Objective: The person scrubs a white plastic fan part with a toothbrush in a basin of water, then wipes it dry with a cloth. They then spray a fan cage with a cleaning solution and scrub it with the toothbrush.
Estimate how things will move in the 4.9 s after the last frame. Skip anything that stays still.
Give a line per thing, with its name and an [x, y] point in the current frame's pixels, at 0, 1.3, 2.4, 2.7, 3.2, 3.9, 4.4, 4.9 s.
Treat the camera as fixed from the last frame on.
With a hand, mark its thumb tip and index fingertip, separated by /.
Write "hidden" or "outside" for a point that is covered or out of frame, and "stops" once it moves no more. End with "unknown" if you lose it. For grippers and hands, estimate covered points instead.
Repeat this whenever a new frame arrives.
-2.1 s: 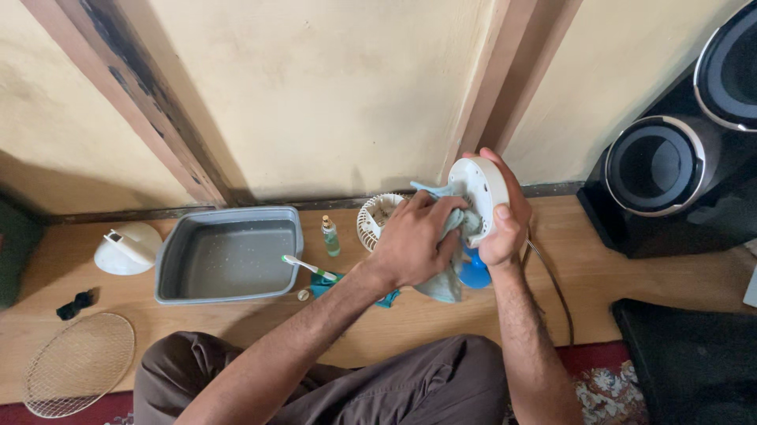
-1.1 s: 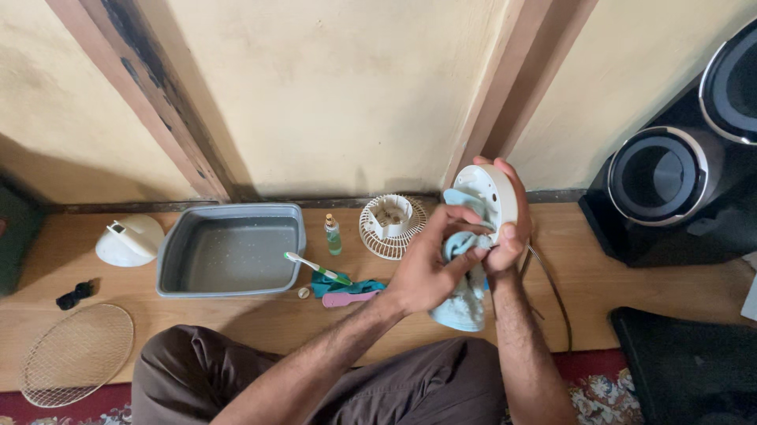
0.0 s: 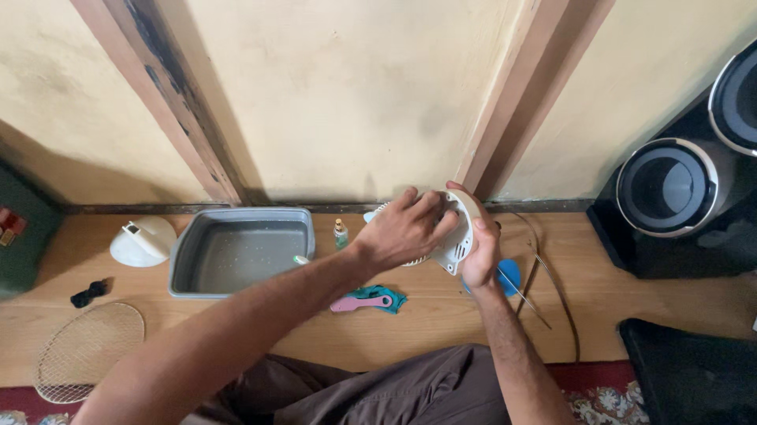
white plastic fan motor cover: [457, 231] [473, 219] [479, 202] [473, 203] [479, 202] [475, 213] [491, 216] [448, 241]
light blue cloth: [376, 216] [460, 200] [467, 238] [463, 238] [478, 241] [457, 221] [444, 251] [403, 229]
left hand: [433, 228]/[441, 215] [478, 242]/[494, 211] [481, 227]/[469, 198] [475, 238]/[473, 209] [490, 248]/[481, 217] [473, 267]/[475, 253] [441, 227]/[413, 211] [423, 205]/[425, 179]
right hand: [479, 223]/[453, 188] [513, 210]/[466, 183] [503, 201]/[476, 171] [499, 210]/[473, 175] [524, 200]/[481, 173] [512, 208]/[474, 177] [532, 200]/[481, 175] [467, 203]/[434, 209]

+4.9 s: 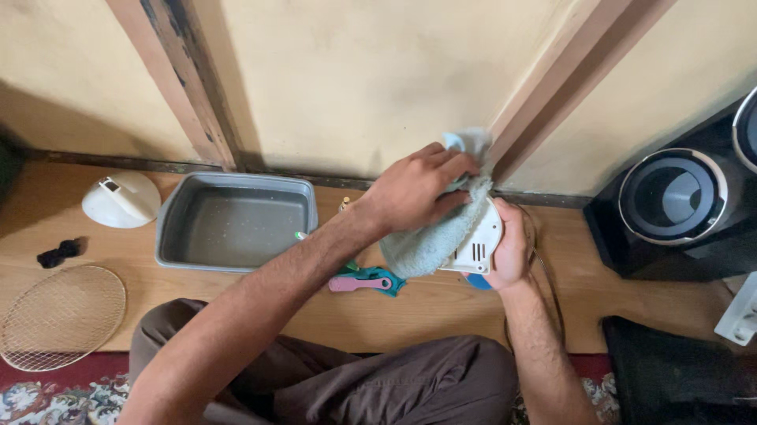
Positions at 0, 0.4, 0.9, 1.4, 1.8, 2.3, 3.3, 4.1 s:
white plastic fan motor cover: [477, 237] [436, 248] [454, 205] [417, 198] [370, 204] [379, 202] [374, 212] [392, 201]
light blue cloth: [440, 224] [393, 255] [369, 181] [371, 154] [333, 179] [335, 177] [329, 183] [326, 238]
left hand: [464, 201]/[470, 173] [431, 207]/[432, 190] [352, 163]/[356, 136] [381, 193]/[382, 162] [345, 202]/[335, 184] [343, 205]/[345, 181] [341, 215]/[346, 180] [322, 231]/[321, 217]
right hand: [501, 201]/[464, 203] [451, 209]/[427, 207] [499, 177]/[437, 164] [448, 174]/[403, 157] [399, 184]/[364, 159] [407, 180]/[363, 155] [401, 192]/[363, 165] [428, 187]/[388, 155]

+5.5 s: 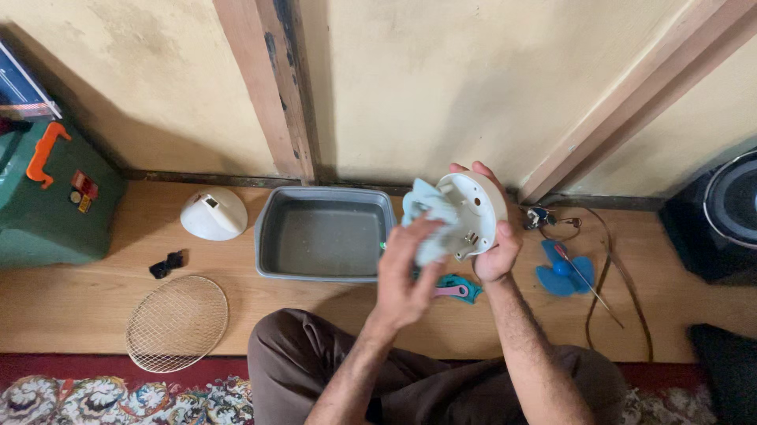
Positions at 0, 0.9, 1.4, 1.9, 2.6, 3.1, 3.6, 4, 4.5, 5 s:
white plastic fan motor cover: [472, 214] [424, 230] [410, 221] [393, 225] [406, 242] [388, 235] [386, 233] [382, 230] [395, 230] [394, 224]
light blue cloth: [431, 222] [414, 287] [424, 275] [417, 242] [425, 218] [447, 244] [445, 242] [458, 253] [461, 278] [438, 272]
left hand: [436, 258]/[434, 229] [411, 244]/[412, 216] [382, 226]/[392, 203] [366, 224]/[390, 209] [356, 242]/[403, 231] [367, 234]/[374, 218] [371, 234]/[372, 225] [368, 232]/[367, 224] [380, 232]/[380, 226] [382, 227]/[382, 220]
right hand: [501, 222]/[475, 165] [399, 274]/[427, 193] [426, 255]/[426, 232] [411, 257]/[424, 211] [426, 196]/[426, 191] [461, 199]/[448, 195] [445, 211]/[441, 214] [437, 240]/[450, 224] [439, 267]/[449, 251] [436, 238]/[431, 230]

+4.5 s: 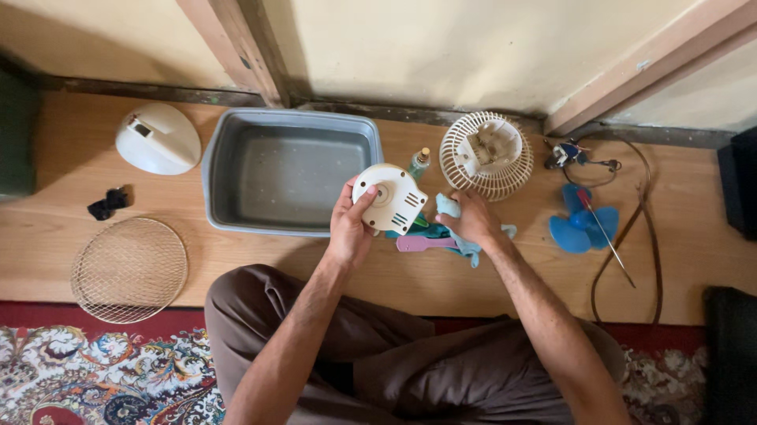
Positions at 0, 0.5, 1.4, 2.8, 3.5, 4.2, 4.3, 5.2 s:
white plastic fan motor cover: [389, 199] [390, 194] [207, 184] [174, 185] [152, 193] stops
left hand: [370, 189]/[371, 176] [373, 185]/[373, 172] [201, 206]/[210, 194] [172, 200]/[146, 190] [175, 200]/[160, 186] [296, 227]/[290, 206] [317, 233]/[313, 214] [481, 211]/[475, 180]
right hand: [439, 219]/[452, 199] [441, 193]/[435, 180] [235, 184]/[233, 167] [191, 188]/[193, 170] [182, 185]/[169, 160] [294, 188]/[277, 156] [321, 187]/[308, 155] [510, 167]/[535, 149]

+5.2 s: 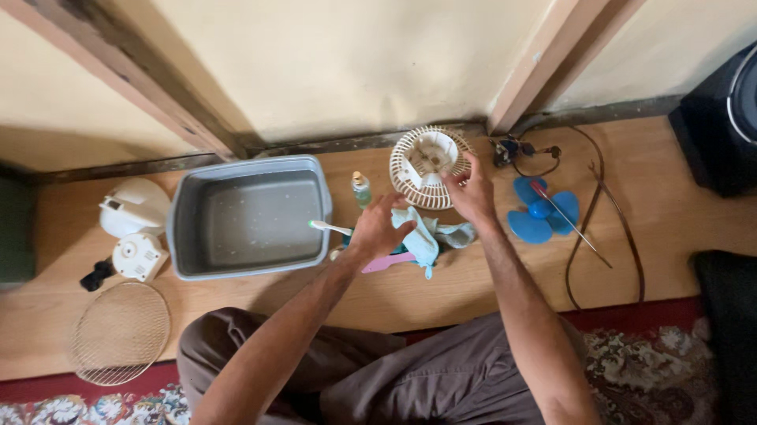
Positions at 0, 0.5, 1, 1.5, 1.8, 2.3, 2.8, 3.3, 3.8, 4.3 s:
white plastic fan cage: [431, 165] [427, 159] [424, 151] [419, 136] [388, 138] [291, 153] [232, 180] [250, 191] [253, 191] [237, 199]
small green spray bottle with gold nozzle: [361, 190] [361, 190] [361, 190] [361, 190] [361, 190] [361, 190] [361, 190] [361, 190] [353, 197] [276, 196]
left hand: [414, 223]/[403, 195] [420, 211]/[398, 188] [412, 214]/[393, 196] [378, 186]/[358, 173] [339, 174]/[331, 166] [253, 206]/[246, 185] [229, 240]/[209, 223] [233, 240]/[233, 227] [233, 236]/[235, 224] [239, 256]/[187, 227]
right hand: [443, 175]/[465, 154] [426, 163]/[452, 143] [436, 165]/[448, 153] [441, 158]/[452, 132] [416, 164]/[422, 128] [326, 191]/[334, 143] [265, 222]/[274, 168] [356, 198]/[369, 165] [352, 198]/[359, 184] [268, 190]/[261, 147]

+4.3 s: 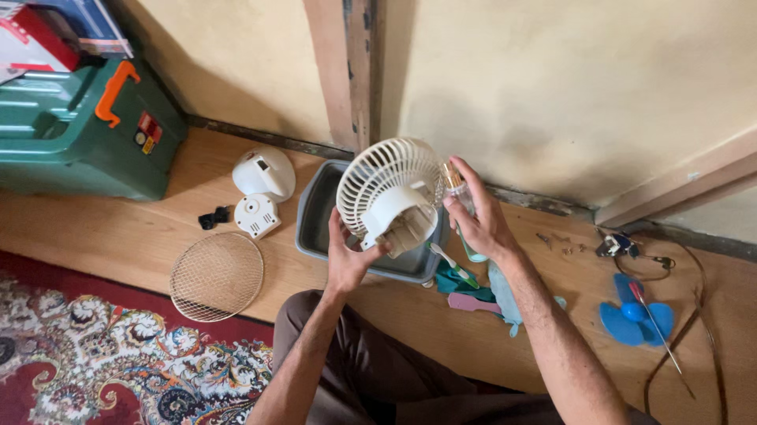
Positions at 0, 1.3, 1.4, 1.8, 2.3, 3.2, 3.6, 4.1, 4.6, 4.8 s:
white plastic fan cage: [392, 195] [375, 200] [377, 199] [409, 195] [422, 150] [373, 137] [374, 146] [384, 145] [391, 161] [400, 164]
small green spray bottle with gold nozzle: [464, 210] [419, 208] [433, 209] [486, 240] [536, 288] [447, 212] [472, 225] [482, 246] [488, 240] [489, 236]
left hand: [389, 247]/[343, 203] [378, 249]/[324, 195] [379, 250]/[321, 197] [402, 253]/[348, 207] [399, 221]/[376, 190] [364, 205]/[340, 182] [376, 205]/[348, 192] [332, 212]/[394, 194] [347, 222]/[405, 205] [357, 221]/[405, 207]
right hand: [448, 201]/[454, 162] [409, 201]/[413, 161] [422, 207]/[432, 165] [476, 216]/[499, 172] [500, 257]/[526, 191] [418, 206]/[423, 149] [447, 199]/[441, 150] [467, 221]/[487, 165] [471, 226]/[490, 178] [470, 230]/[487, 187]

